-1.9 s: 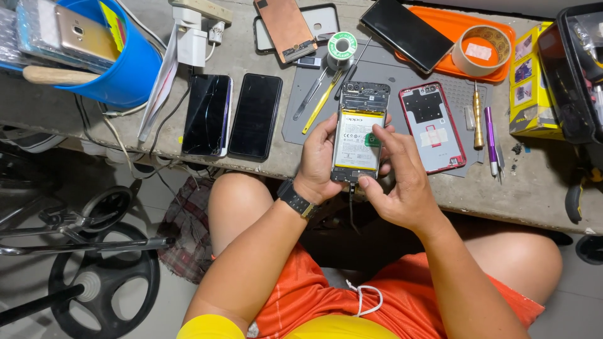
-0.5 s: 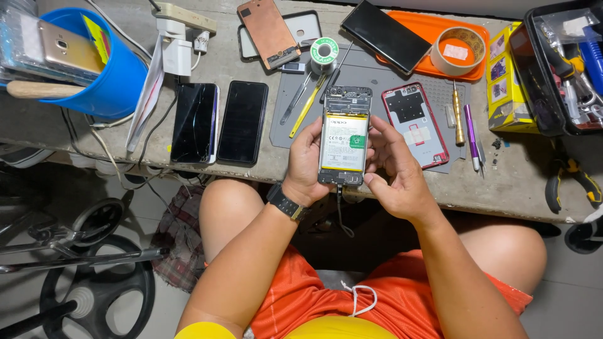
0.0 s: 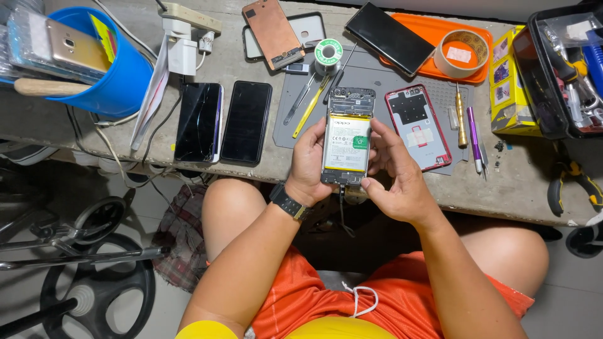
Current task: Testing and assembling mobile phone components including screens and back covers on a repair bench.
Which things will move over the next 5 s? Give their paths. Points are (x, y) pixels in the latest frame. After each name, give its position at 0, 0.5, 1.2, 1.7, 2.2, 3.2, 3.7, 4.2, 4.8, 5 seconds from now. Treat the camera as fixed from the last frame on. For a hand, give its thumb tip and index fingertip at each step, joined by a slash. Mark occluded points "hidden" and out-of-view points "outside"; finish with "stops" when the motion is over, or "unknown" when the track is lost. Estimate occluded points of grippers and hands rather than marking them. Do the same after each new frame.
opened Oppo smartphone: (348, 137) (348, 136) (349, 136) (351, 137) (355, 138) (367, 153) (372, 155) (378, 163) stops
left hand: (330, 114)/(359, 117) (326, 115)/(353, 117) (330, 111)/(364, 116) (331, 113)/(365, 117) (338, 121)/(365, 117) (376, 171)/(344, 108) (378, 186)/(346, 119) (385, 198)/(364, 126) stops
right hand: (364, 181)/(375, 121) (356, 181)/(371, 122) (354, 178)/(349, 140) (356, 179)/(355, 133) (351, 182)/(368, 124) (403, 166)/(383, 134) (401, 165)/(399, 157) (401, 168)/(399, 161) (400, 171)/(399, 165) (405, 170)/(404, 164)

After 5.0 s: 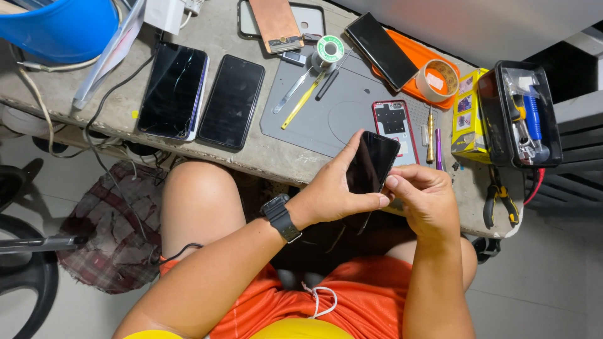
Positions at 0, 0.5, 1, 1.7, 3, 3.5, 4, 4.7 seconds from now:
left hand: (385, 201)/(361, 127) (385, 201)/(360, 121) (382, 194)/(354, 123) (389, 203)/(357, 114) (391, 200)/(352, 115) (388, 194)/(347, 115) (389, 194)/(347, 116) (383, 183)/(339, 112)
right hand: (391, 178)/(390, 172) (389, 177)/(387, 170) (380, 169)/(377, 163) (388, 176)/(383, 168) (391, 174)/(386, 167) (391, 168)/(386, 164) (391, 169)/(386, 165) (391, 165)/(383, 158)

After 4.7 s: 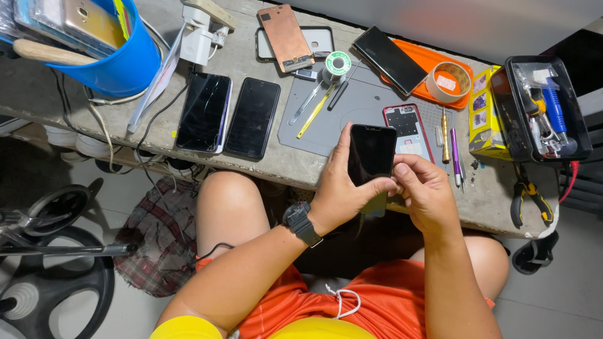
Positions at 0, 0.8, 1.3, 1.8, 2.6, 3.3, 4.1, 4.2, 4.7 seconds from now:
opened Oppo smartphone: (371, 165) (377, 166) (380, 164) (379, 164) (365, 167) (331, 137) (346, 148) (347, 148) (351, 150)
red phone back cover: (408, 134) (408, 134) (408, 134) (408, 134) (408, 134) (414, 140) (413, 129) (430, 126) (414, 129)
left hand: (390, 182)/(345, 119) (362, 163)/(358, 121) (371, 176)/(361, 116) (374, 175)/(360, 113) (373, 162)/(354, 117) (325, 118)/(338, 121) (334, 121)/(359, 124) (336, 123)/(360, 126) (344, 125)/(367, 134)
right hand: (402, 166)/(394, 160) (402, 166)/(398, 155) (408, 164)/(404, 155) (406, 168)/(404, 156) (386, 175)/(379, 160) (425, 153)/(428, 144) (421, 156)/(427, 131) (447, 151)/(445, 129) (443, 149)/(440, 129)

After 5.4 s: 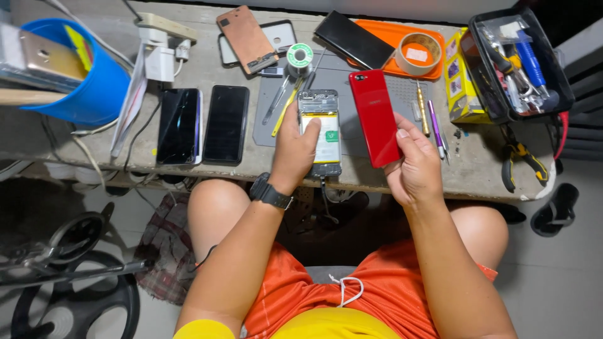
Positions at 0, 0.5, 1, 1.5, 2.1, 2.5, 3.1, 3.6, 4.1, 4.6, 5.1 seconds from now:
opened Oppo smartphone: (320, 133) (319, 135) (338, 132) (334, 131) (318, 131) (309, 131) (301, 132) (310, 135) (299, 130) (296, 133) (293, 130)
red phone back cover: (376, 118) (348, 129) (338, 131) (332, 130) (316, 129) (306, 130) (301, 131) (308, 134) (299, 127) (295, 132) (293, 130)
black curved-screen smartphone with gold edges: (354, 42) (354, 42) (354, 42) (354, 42) (354, 42) (354, 42) (354, 42) (352, 44) (407, 75) (387, 108) (376, 112)
left hand: (318, 122)/(309, 96) (321, 121)/(316, 97) (332, 129)/(328, 103) (328, 125)/(325, 101) (287, 106)/(332, 100) (275, 107)/(320, 102) (272, 106)/(319, 105) (281, 109)/(327, 107) (271, 105)/(318, 102) (267, 108)/(314, 106) (264, 105)/(310, 98)
right hand: (400, 131)/(394, 115) (371, 146)/(372, 124) (362, 145)/(364, 129) (357, 146)/(360, 130) (343, 146)/(341, 131) (333, 145)/(337, 137) (368, 62)/(373, 43) (347, 68)/(359, 27) (403, 91)/(406, 66) (382, 129)/(396, 91) (373, 146)/(386, 96)

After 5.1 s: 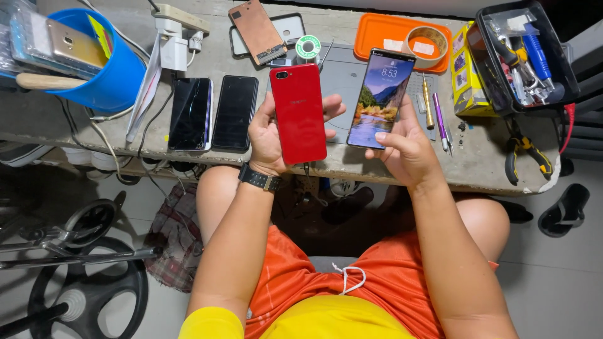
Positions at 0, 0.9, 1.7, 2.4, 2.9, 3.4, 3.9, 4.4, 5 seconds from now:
opened Oppo smartphone: (299, 116) (305, 119) (319, 129) (317, 129) (316, 130) (313, 128) (306, 123) (316, 129) (318, 132)
red phone back cover: (299, 114) (305, 117) (319, 128) (317, 128) (316, 128) (313, 126) (306, 121) (316, 127) (319, 131)
black curved-screen smartphone with gold edges: (381, 100) (378, 108) (373, 118) (372, 118) (368, 120) (363, 121) (357, 113) (372, 124) (377, 129)
left hand: (272, 90)/(316, 85) (280, 92)/(325, 86) (296, 102)/(338, 95) (294, 101)/(335, 96) (292, 102)/(332, 96) (290, 100)/(327, 95) (282, 97)/(316, 91) (296, 100)/(335, 97) (302, 103)/(338, 101)
right hand: (377, 133)/(391, 85) (383, 122)/(383, 102) (391, 84)/(384, 96) (373, 93)/(378, 96) (356, 127)/(374, 95) (367, 122)/(379, 81) (368, 121)/(379, 87) (396, 101)/(384, 98) (393, 98)/(376, 99)

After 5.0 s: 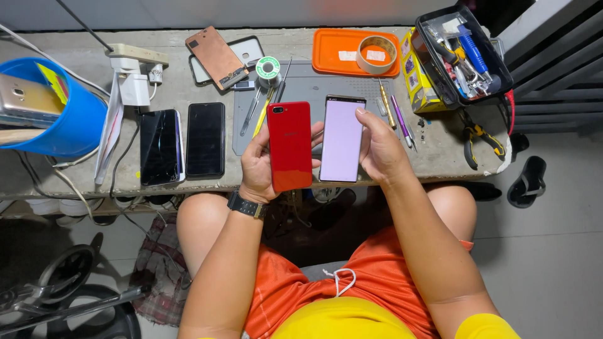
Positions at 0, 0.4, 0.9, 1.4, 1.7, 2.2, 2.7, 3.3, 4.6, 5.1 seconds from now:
opened Oppo smartphone: (289, 148) (288, 147) (286, 146) (285, 145) (281, 123) (281, 121) (282, 123) (281, 124) (285, 128) (285, 129)
red phone back cover: (289, 147) (288, 145) (286, 144) (285, 143) (281, 122) (281, 120) (281, 121) (281, 122) (285, 127) (285, 128)
black curved-screen smartphone with gold edges: (342, 139) (340, 132) (332, 121) (330, 116) (322, 86) (319, 85) (319, 85) (319, 86) (325, 91) (326, 91)
left hand: (269, 123)/(303, 116) (265, 123)/(300, 113) (262, 123)/(293, 113) (260, 123)/(289, 110) (253, 107)/(282, 93) (254, 104)/(285, 94) (255, 106)/(284, 96) (256, 107)/(282, 97) (263, 113)/(285, 100) (263, 116)/(286, 104)
right hand: (353, 106)/(339, 109) (351, 106)/(347, 100) (333, 126)/(349, 80) (329, 144)/(348, 75) (323, 110)/(342, 45) (307, 127)/(341, 52) (317, 123)/(341, 53) (327, 127)/(338, 54) (322, 107)/(325, 72) (327, 89)/(325, 74)

